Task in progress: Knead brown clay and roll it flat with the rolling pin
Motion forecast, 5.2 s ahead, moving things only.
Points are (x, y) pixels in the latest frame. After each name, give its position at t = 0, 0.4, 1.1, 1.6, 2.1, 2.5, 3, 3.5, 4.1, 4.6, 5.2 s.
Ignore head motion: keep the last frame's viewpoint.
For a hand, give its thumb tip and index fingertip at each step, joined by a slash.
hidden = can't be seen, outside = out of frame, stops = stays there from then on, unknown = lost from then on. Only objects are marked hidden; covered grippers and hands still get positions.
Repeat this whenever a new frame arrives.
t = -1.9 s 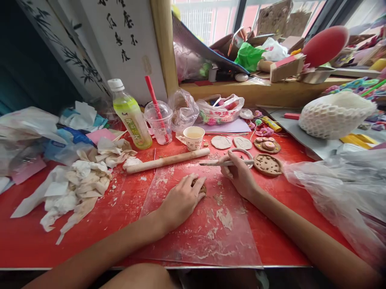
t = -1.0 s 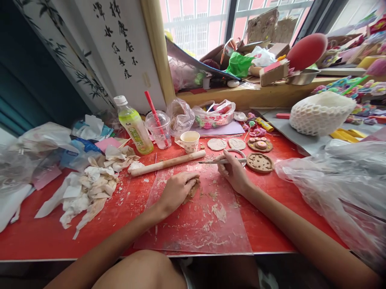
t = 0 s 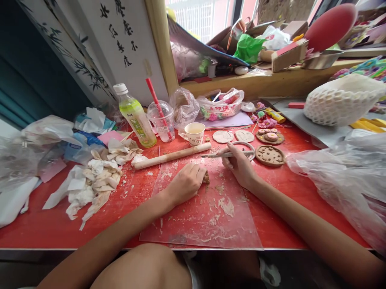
brown clay lump: (205, 178) (195, 178) (197, 179) (200, 176) (203, 177) (205, 177) (204, 176) (201, 178) (196, 177) (197, 179) (176, 170)
left hand: (197, 176)/(203, 173) (192, 179)/(199, 170) (189, 178)/(193, 177) (193, 183)/(195, 173) (199, 177)/(210, 179) (205, 179)/(202, 176) (202, 175)/(209, 171) (216, 161)/(200, 186) (194, 144)/(207, 165) (205, 158)/(200, 185) (179, 155)/(179, 170)
right hand: (230, 142)/(221, 155) (232, 142)/(223, 155) (228, 143)/(219, 156) (233, 140)/(222, 154) (235, 139)/(224, 154) (235, 138)/(222, 154) (236, 138)/(222, 153) (238, 137)/(224, 152) (235, 138)/(222, 153) stops

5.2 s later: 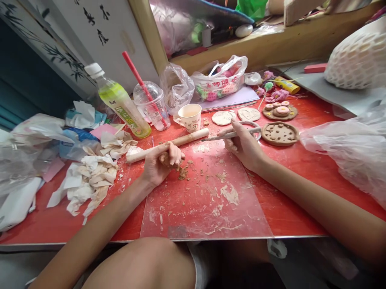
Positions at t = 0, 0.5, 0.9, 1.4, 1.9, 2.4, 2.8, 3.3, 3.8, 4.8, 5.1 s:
brown clay lump: (168, 160) hidden hidden hidden (182, 174) (186, 173) (187, 173) (189, 168) (174, 134) (189, 172) (185, 174)
left hand: (171, 142)/(173, 159) (199, 176)/(199, 161) (204, 167)/(192, 173) (199, 145)/(202, 145) (193, 156)/(201, 139) (195, 151)/(201, 137) (196, 186)/(187, 164) (189, 167)/(183, 165) (186, 143)/(180, 135) (195, 165)/(197, 166) (193, 183)/(199, 157)
right hand: (233, 117)/(222, 136) (237, 115)/(221, 137) (236, 116)/(221, 137) (238, 115)/(221, 136) (238, 114)/(222, 135) (241, 113)/(223, 134) (242, 113)/(224, 135) (239, 114)/(223, 136) (237, 115)/(221, 136) stops

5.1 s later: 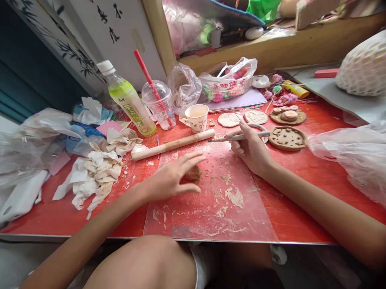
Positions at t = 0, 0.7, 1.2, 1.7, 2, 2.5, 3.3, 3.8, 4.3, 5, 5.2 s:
brown clay lump: (192, 173) (187, 172) (184, 172) (187, 160) (188, 153) (200, 165) (195, 174) (192, 180) (179, 192) (170, 208) (159, 160)
left hand: (199, 183)/(206, 158) (187, 147)/(196, 132) (187, 181)/(194, 160) (192, 170)/(196, 160) (195, 154)/(197, 146) (200, 166)/(206, 158) (197, 175)/(206, 166) (195, 183)/(203, 169) (185, 175)/(193, 166) (175, 213)/(181, 196) (165, 168)/(168, 153)

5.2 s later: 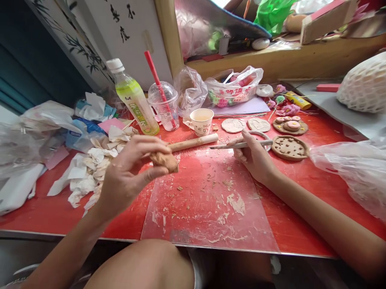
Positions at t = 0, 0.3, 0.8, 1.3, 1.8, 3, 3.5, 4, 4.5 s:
brown clay lump: (165, 161) (195, 175) (194, 178) (192, 182) stops
wooden rolling pin: (177, 146) (177, 146) (177, 146) (177, 146) (175, 150) (187, 167) (186, 170) stops
gray craft knife: (241, 144) (240, 145) (252, 140) (232, 158) (218, 155) stops
left hand: (170, 171)/(174, 155) (195, 175)/(199, 167) (223, 160)/(226, 134) (173, 156)/(172, 144) (166, 156)/(168, 145) (185, 163)/(183, 147) (181, 162)/(171, 166) (178, 163)/(179, 150) (181, 173)/(182, 152)
right hand: (247, 128)/(231, 145) (247, 128)/(232, 146) (260, 123)/(242, 139) (232, 157)/(222, 152) (230, 150)/(227, 125) (209, 162)/(213, 136) (210, 174)/(217, 165) (208, 192)/(208, 153) (210, 201)/(209, 156)

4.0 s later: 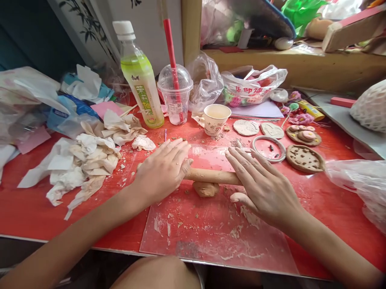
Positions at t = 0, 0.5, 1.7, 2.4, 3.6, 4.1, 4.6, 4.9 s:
wooden rolling pin: (197, 174) (199, 175) (208, 191) (203, 183) (197, 187) (199, 186) (198, 188) (200, 179)
left hand: (190, 164)/(190, 148) (193, 175)/(193, 151) (183, 203)/(191, 178) (184, 180)/(189, 167) (198, 189)/(201, 162) (194, 197)/(203, 169) (187, 204)/(197, 174) (188, 185)/(194, 161)
right hand: (226, 201)/(227, 156) (228, 213)/(229, 160) (297, 223)/(264, 190) (255, 156)/(251, 141) (225, 216)/(228, 160) (229, 222)/(229, 166) (233, 234)/(229, 174) (228, 210)/(229, 159)

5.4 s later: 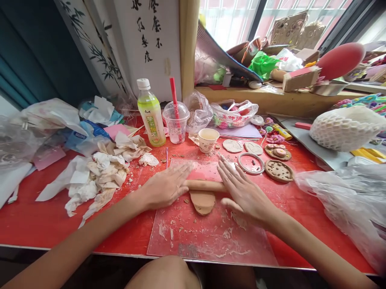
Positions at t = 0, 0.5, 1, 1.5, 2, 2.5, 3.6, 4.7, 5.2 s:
brown clay lump: (203, 199) (203, 199) (203, 199) (203, 199) (206, 200) (203, 193) (203, 188) stops
wooden rolling pin: (199, 185) (201, 184) (200, 179) (201, 197) (235, 177) (234, 183) (219, 203) (200, 198) (197, 198)
left hand: (187, 191)/(191, 170) (187, 189)/(191, 170) (186, 178)/(189, 163) (179, 202)/(186, 188) (204, 227)/(209, 191) (212, 217)/(218, 200) (192, 194)/(200, 170) (194, 201)/(197, 179) (191, 208)/(196, 184)
right hand: (218, 209)/(218, 169) (218, 209)/(221, 170) (215, 196)/(218, 162) (229, 223)/(226, 193) (260, 205)/(263, 193) (261, 208)/(264, 197) (250, 216)/(247, 202) (227, 229)/(226, 181) (229, 246)/(226, 188)

